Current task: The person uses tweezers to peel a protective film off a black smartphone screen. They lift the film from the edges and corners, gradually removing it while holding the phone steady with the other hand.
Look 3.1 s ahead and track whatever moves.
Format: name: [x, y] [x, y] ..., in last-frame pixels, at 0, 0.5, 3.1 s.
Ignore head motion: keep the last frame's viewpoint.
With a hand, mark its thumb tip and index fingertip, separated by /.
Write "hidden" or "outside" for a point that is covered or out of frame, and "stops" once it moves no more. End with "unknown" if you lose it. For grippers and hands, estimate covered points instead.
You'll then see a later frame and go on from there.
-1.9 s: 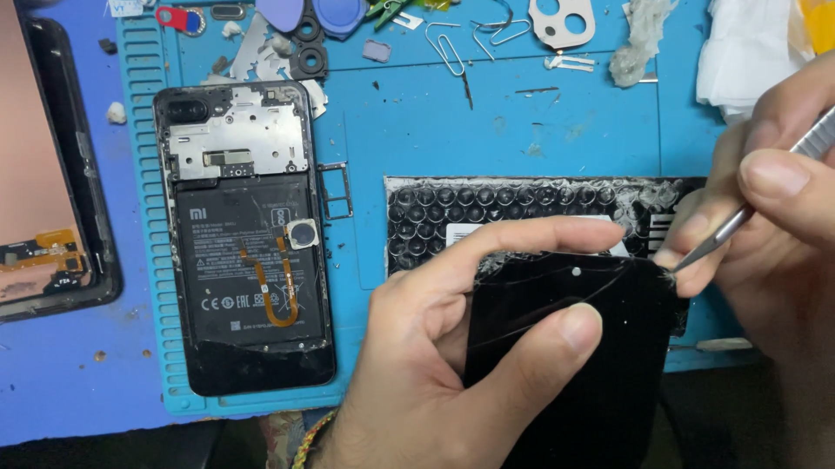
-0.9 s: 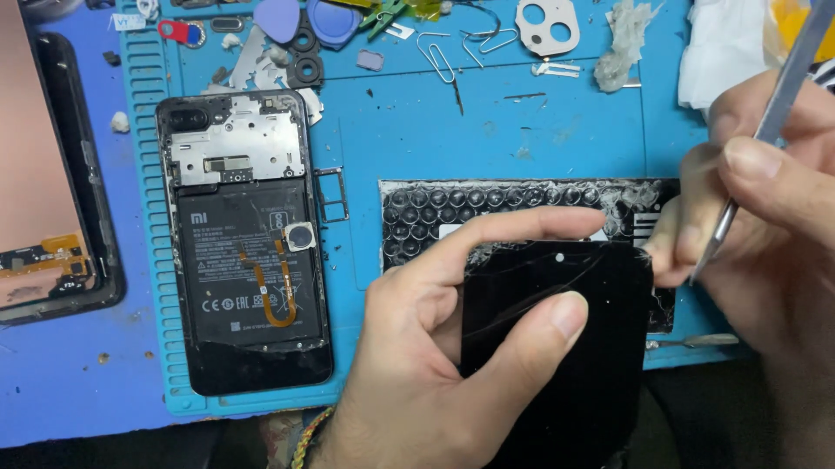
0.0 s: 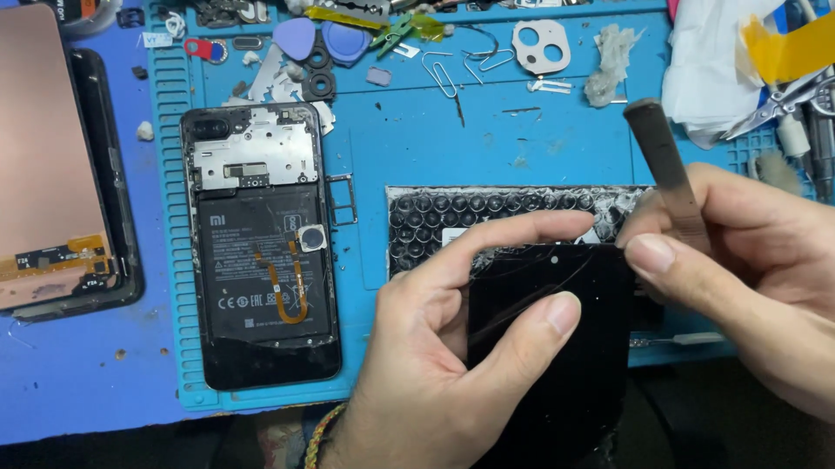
cracked black smartphone screen: [548, 371] [575, 315] [547, 392]
metal tweezers: [678, 195] [622, 196] [621, 298]
left hand: [567, 304]/[588, 226] [606, 262]/[605, 172] [571, 326]/[544, 335]
right hand: [634, 246]/[629, 266] [619, 223]/[630, 248] [592, 256]/[566, 222]

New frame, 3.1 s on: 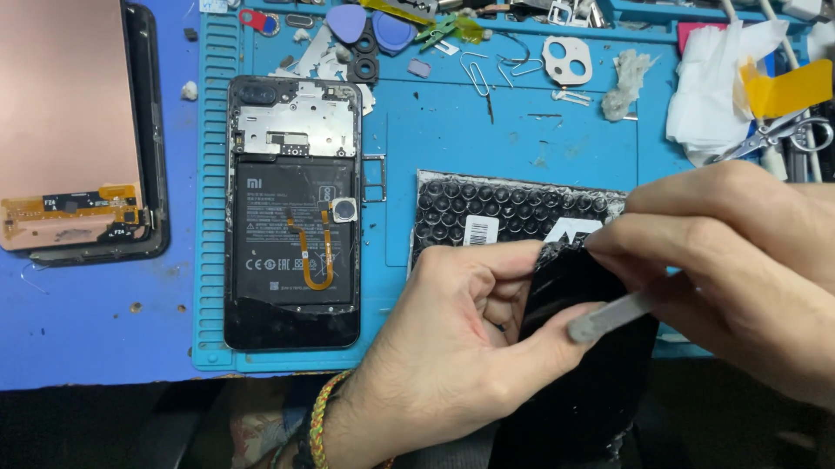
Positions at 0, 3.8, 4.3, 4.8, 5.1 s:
metal tweezers: [646, 300] hidden hidden [731, 152] [684, 147]
left hand: [607, 319]/[579, 326] [597, 301]/[590, 309] [594, 307]/[603, 291] [602, 313]/[586, 320] [597, 311]/[594, 305]

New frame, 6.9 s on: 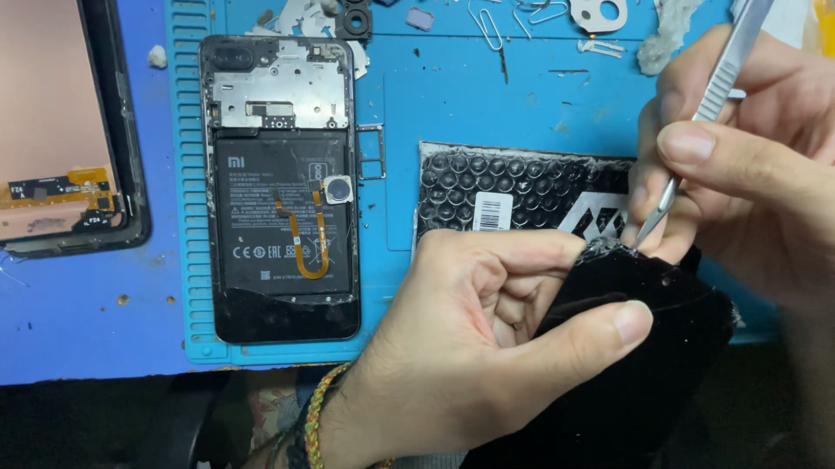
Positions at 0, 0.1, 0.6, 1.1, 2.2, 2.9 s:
metal tweezers: [711, 107] [709, 106] [727, 104] [738, 100] [734, 97] [744, 101]
left hand: [638, 315]/[609, 335] [638, 315]/[605, 342] [637, 314]/[603, 336] [627, 301]/[601, 323] [627, 300]/[622, 305] [630, 309]/[635, 308]
right hand: [665, 137]/[660, 125] [661, 136]/[664, 122] [679, 133]/[686, 104] [678, 126]/[689, 97] [681, 119]/[689, 97] [684, 132]/[689, 100]

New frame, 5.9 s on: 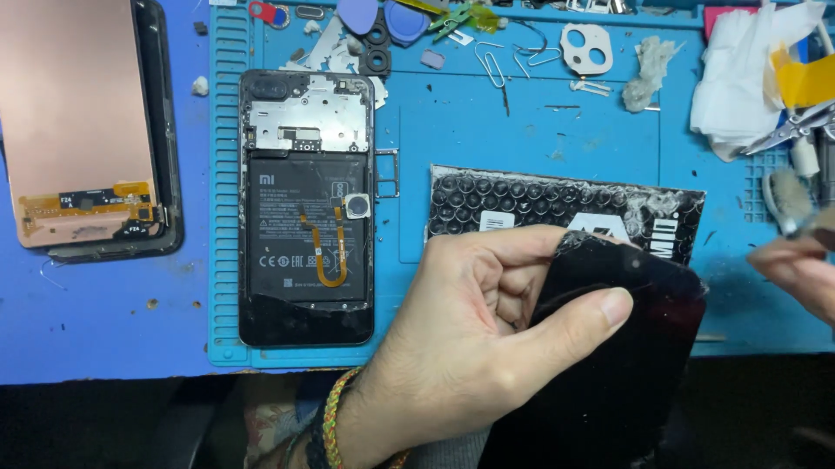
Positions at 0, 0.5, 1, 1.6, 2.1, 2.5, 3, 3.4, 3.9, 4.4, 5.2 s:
cracked black smartphone screen: [596, 371] [601, 366] [603, 386] [595, 379] [596, 383] [597, 387] [600, 387] stops
metal tweezers: [815, 224] [818, 264] [824, 338] [716, 150] [703, 146] [684, 148] [710, 148] [716, 156] [715, 151] [706, 150] [688, 155]
left hand: [619, 303]/[630, 287] [627, 299]/[619, 299] [627, 317]/[609, 326] [619, 318]/[618, 316] [620, 317]/[586, 337] [625, 323]/[582, 344] [625, 319]/[597, 341] [623, 317]/[611, 336] [629, 313]/[625, 321] [629, 310]/[613, 324] [627, 320]/[619, 320]
right hand: [766, 231]/[745, 232] [813, 155]/[794, 149] [806, 40]/[776, 23] [663, 173]/[662, 152] [652, 179]/[650, 161] [641, 180]/[639, 167] [653, 179]/[654, 154] [660, 176]/[667, 126] [655, 173]/[662, 130] [652, 175]/[654, 148] [646, 180]/[655, 161]

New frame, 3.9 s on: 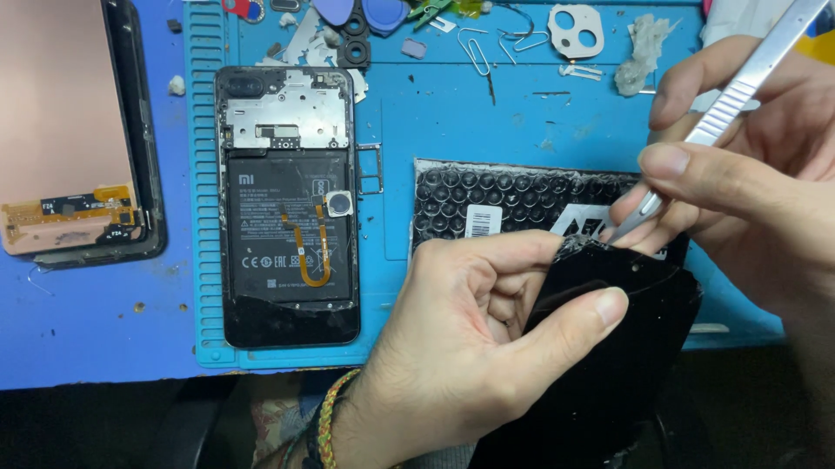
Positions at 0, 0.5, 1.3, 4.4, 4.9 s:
metal tweezers: [707, 130] [696, 129] [678, 135] hidden hidden
left hand: [614, 301]/[612, 308] [612, 297]/[597, 312] [609, 307]/[603, 307] [621, 314]/[601, 317] [629, 311]/[610, 321]
right hand: [645, 156]/[652, 110] [641, 157]/[643, 130] [635, 163]/[645, 142] unknown

